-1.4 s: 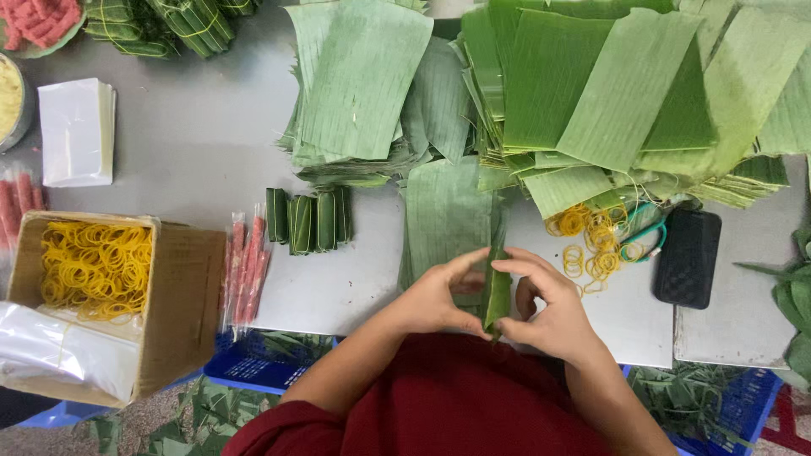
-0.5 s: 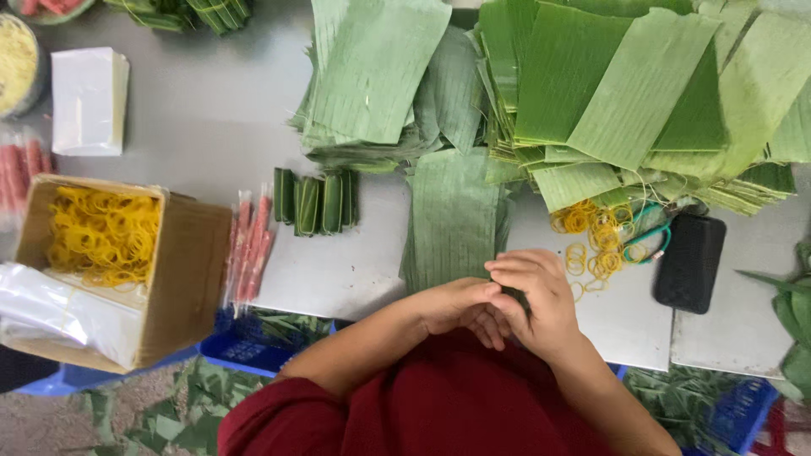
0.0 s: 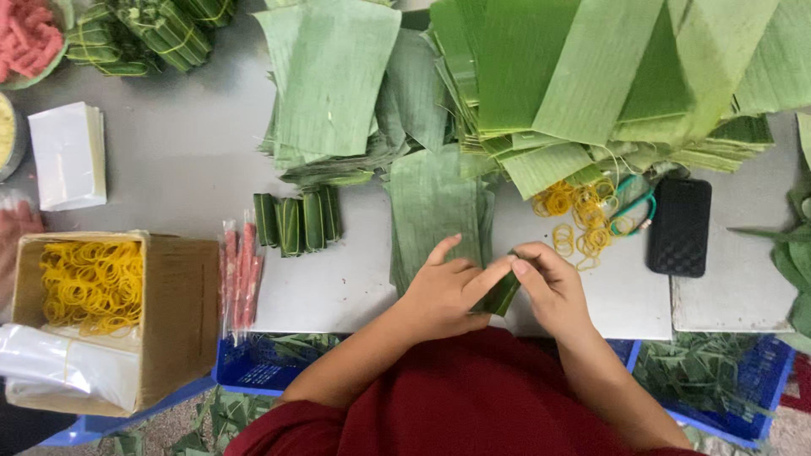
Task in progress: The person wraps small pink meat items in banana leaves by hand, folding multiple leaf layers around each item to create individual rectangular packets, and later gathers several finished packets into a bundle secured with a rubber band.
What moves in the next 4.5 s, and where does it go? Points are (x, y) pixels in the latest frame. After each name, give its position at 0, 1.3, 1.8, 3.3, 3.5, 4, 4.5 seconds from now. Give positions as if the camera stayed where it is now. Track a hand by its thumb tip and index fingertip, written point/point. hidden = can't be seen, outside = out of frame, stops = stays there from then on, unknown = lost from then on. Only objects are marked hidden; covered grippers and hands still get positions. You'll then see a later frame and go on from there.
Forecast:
folded banana leaf packet: (503, 290) (509, 272) (504, 205) (484, 246) (485, 236) (441, 273) (305, 200)
light green banana leaf strip: (598, 66) (598, 66) (598, 66) (598, 66) (598, 66) (598, 66) (560, 105)
yellow rubber band: hidden hidden (514, 232) (500, 273) (500, 258) hidden hidden
left hand: (489, 310)/(512, 256) (503, 316)/(507, 237) (486, 228)/(512, 193) (509, 290)/(482, 206) (509, 273)/(481, 198) (449, 323)/(457, 239) (344, 226)/(307, 197)
right hand: (518, 264)/(511, 257) (624, 191)/(631, 191) (527, 222)/(521, 224) (500, 276)/(479, 258) (486, 272)/(480, 247) (500, 250)/(492, 250) (595, 178)/(583, 151)

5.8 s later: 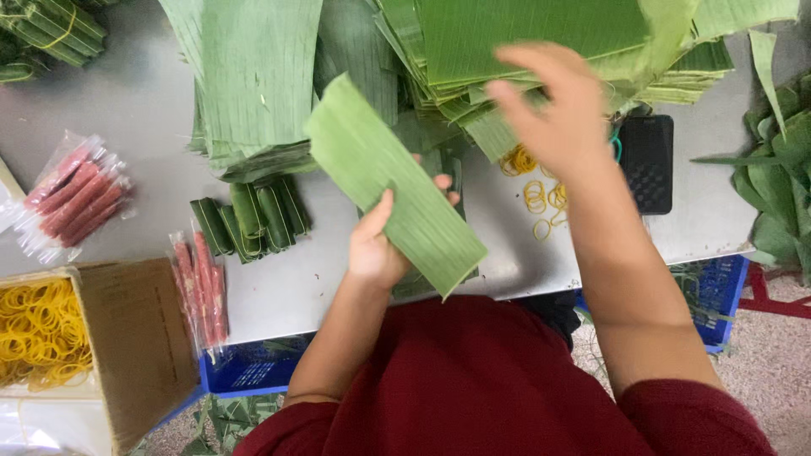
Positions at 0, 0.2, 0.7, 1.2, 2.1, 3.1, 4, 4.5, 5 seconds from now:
large dark green banana leaf: (526, 28) (527, 22) (451, 105) (468, 160) (586, 64) stops
folded green banana leaf pieces: hidden hidden hidden hidden (457, 268) (403, 193) (404, 198) (401, 200) (409, 202)
plastic-wrapped pink meat stick: hidden hidden hidden hidden (191, 281) (181, 248) (196, 245) (161, 255) (408, 229)
left hand: (389, 194)/(415, 160) (391, 206)/(415, 170) (387, 129)/(427, 119) (421, 176)/(443, 159) (428, 217)/(458, 230) (209, 256)/(188, 267) (210, 249)/(188, 265) (185, 257)/(158, 259) (368, 235)/(394, 232)
right hand: (499, 91)/(510, 58) (453, 84)/(463, 47) (469, 200)/(460, 194) (527, 169)/(509, 159) (463, 271)/(444, 248) (420, 234)/(397, 225) (410, 258)/(391, 232) (402, 265)/(391, 234) (445, 222)/(444, 235)

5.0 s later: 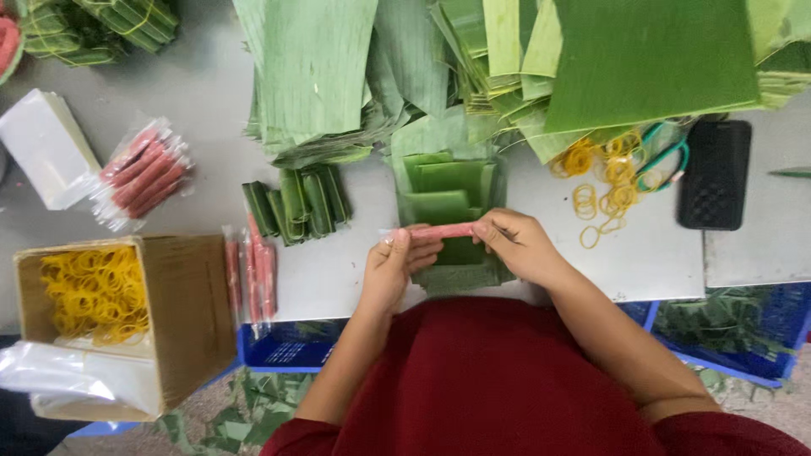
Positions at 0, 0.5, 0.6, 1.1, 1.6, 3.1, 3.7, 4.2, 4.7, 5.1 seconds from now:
gray-green banana leaf wrapper: (437, 137) (437, 137) (437, 137) (437, 137) (437, 137) (445, 167) (442, 188) (436, 180) (431, 212) (461, 226)
folded green banana leaf pieces: (444, 203) (442, 205) (443, 207) (444, 196) (456, 192) (454, 195) hidden hidden hidden hidden
left hand: (400, 233)/(426, 232) (423, 237)/(413, 241) (430, 245)/(421, 235) (437, 229)/(434, 225) (456, 233)/(454, 217) (461, 240)/(460, 218) (445, 218)/(442, 200) (443, 192)/(438, 167) (469, 227)/(461, 210) (487, 232)/(476, 193)
right hand: (478, 226)/(477, 239) (462, 240)/(466, 233) (457, 258)/(453, 240) (464, 235)/(463, 229) (474, 234)/(473, 214) (472, 237)/(466, 211) (462, 215)/(458, 193) (461, 191)/(454, 163) (476, 225)/(475, 191) (478, 287)/(471, 230)

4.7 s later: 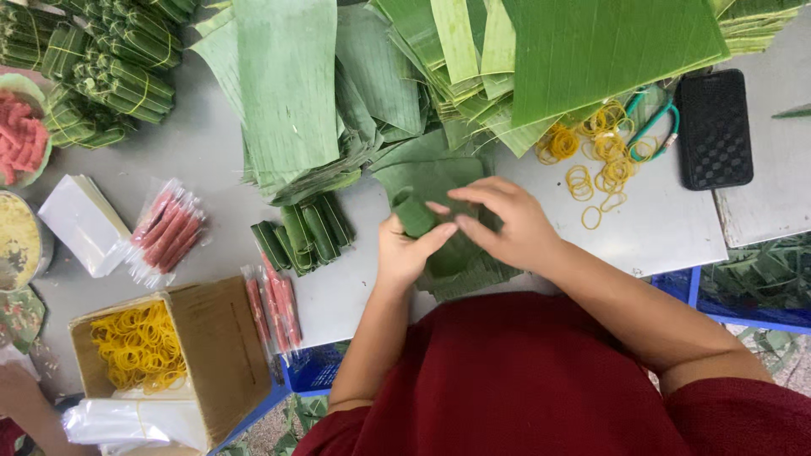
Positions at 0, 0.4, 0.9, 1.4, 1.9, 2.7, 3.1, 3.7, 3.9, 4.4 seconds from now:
gray-green banana leaf wrapper: (418, 218) (447, 228) (454, 248) (471, 265) (471, 252) (500, 247) (456, 238) (458, 263) (451, 226) (390, 224)
yellow rubber band: hidden hidden hidden hidden hidden hidden (582, 176) (486, 219) (456, 233) (447, 246)
left hand: (450, 229)/(442, 213) (467, 231)/(452, 195) (462, 292)/(443, 207) (443, 270)/(487, 234) (483, 298)/(444, 206) (509, 280)/(477, 211) (477, 280)/(437, 200) (457, 317)/(458, 212) (477, 259)/(431, 191) (435, 253)/(383, 186)
right hand: (453, 228)/(445, 194) (464, 288)/(444, 234) (463, 282)/(440, 228) (456, 275)/(447, 262) (485, 229)/(473, 206) (487, 210)/(471, 208) (585, 158)/(588, 153) (497, 202)/(490, 214) (485, 277)/(485, 274) (510, 310)/(493, 310)

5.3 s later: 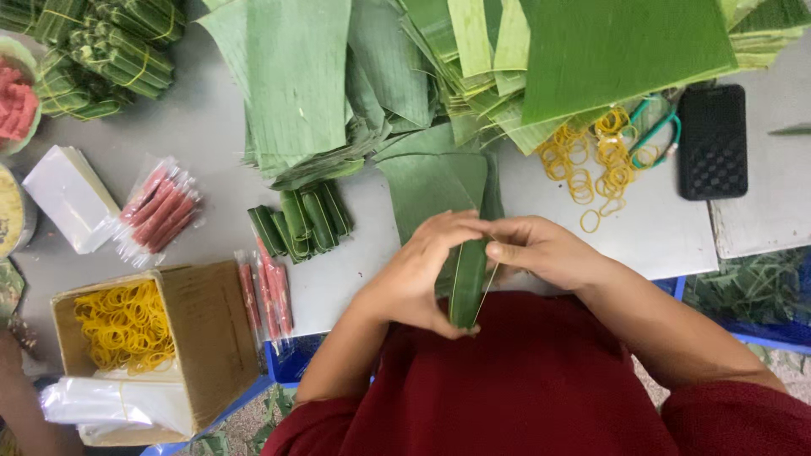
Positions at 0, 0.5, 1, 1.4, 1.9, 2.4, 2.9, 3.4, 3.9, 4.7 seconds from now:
large dark green banana leaf: (626, 53) (632, 44) (600, 34) (439, 165) (443, 150) (420, 171) (312, 183) (316, 196) (323, 179) (461, 292)
gray-green banana leaf wrapper: (469, 282) (278, 239) (271, 244) stops
left hand: (474, 328)/(481, 235) (309, 268)/(239, 218) (329, 225)/(299, 193) (425, 192)/(437, 177) (406, 216)/(423, 194) (460, 204)/(468, 193) (312, 171)/(332, 156) (361, 184)/(351, 147) (356, 191)/(341, 135) (467, 271)/(473, 263)
right hand: (492, 248)/(470, 240) (556, 141)/(564, 105) (645, 111)/(631, 86) (467, 289)/(440, 239) (531, 189)/(533, 168) (474, 211)/(496, 199) (631, 214)/(611, 209) (464, 255)/(450, 236) (662, 214)/(626, 165) (453, 271)/(468, 248)

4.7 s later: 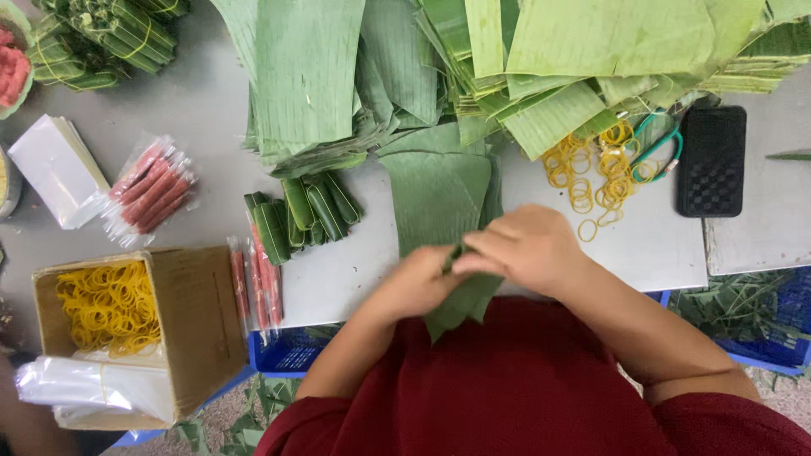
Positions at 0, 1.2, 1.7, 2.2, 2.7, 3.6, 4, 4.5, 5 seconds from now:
large dark green banana leaf: (463, 294) (433, 214) (435, 213) (434, 210) (434, 202) (440, 212) (442, 200) (444, 195) (438, 189)
plastic-wrapped pink meat stick: (239, 285) (245, 248) (434, 244) (430, 244) hidden hidden hidden hidden hidden
gray-green banana leaf sheet: (438, 203) (438, 203) (438, 203) (438, 203) (438, 203) (435, 259) (434, 216) (433, 213) (436, 199)
left hand: (470, 274)/(475, 266) (253, 259)/(241, 262) (401, 242)/(414, 240) (425, 275)/(421, 249) (432, 251)/(430, 232) (438, 284)/(438, 268) (431, 219)/(426, 209) (437, 230)/(432, 213) (428, 210)/(425, 191)
right hand: (458, 273)/(474, 251) (421, 278)/(416, 244) (462, 240)/(467, 256) (453, 270)/(445, 244) (451, 247)/(448, 226) (464, 269)/(445, 231) (449, 230)/(447, 213) (446, 229)/(445, 209) (446, 207)/(443, 182)

